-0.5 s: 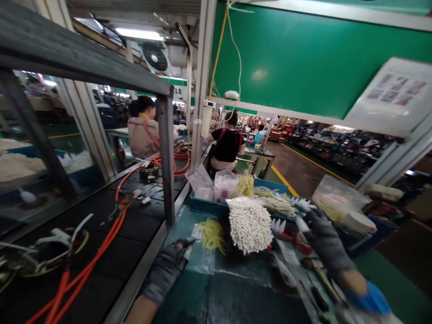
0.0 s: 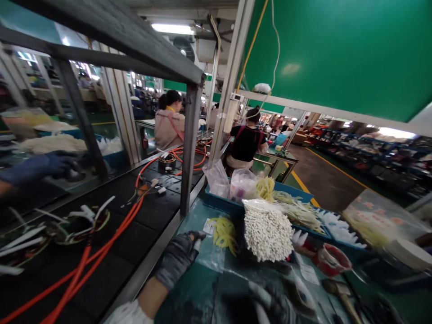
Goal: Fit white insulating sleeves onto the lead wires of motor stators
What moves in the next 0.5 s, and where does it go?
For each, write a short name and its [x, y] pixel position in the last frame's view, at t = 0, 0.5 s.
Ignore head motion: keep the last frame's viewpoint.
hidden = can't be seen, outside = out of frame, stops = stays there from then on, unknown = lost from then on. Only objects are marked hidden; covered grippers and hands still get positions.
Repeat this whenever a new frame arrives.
white insulating sleeve: [299, 254] [253, 298]

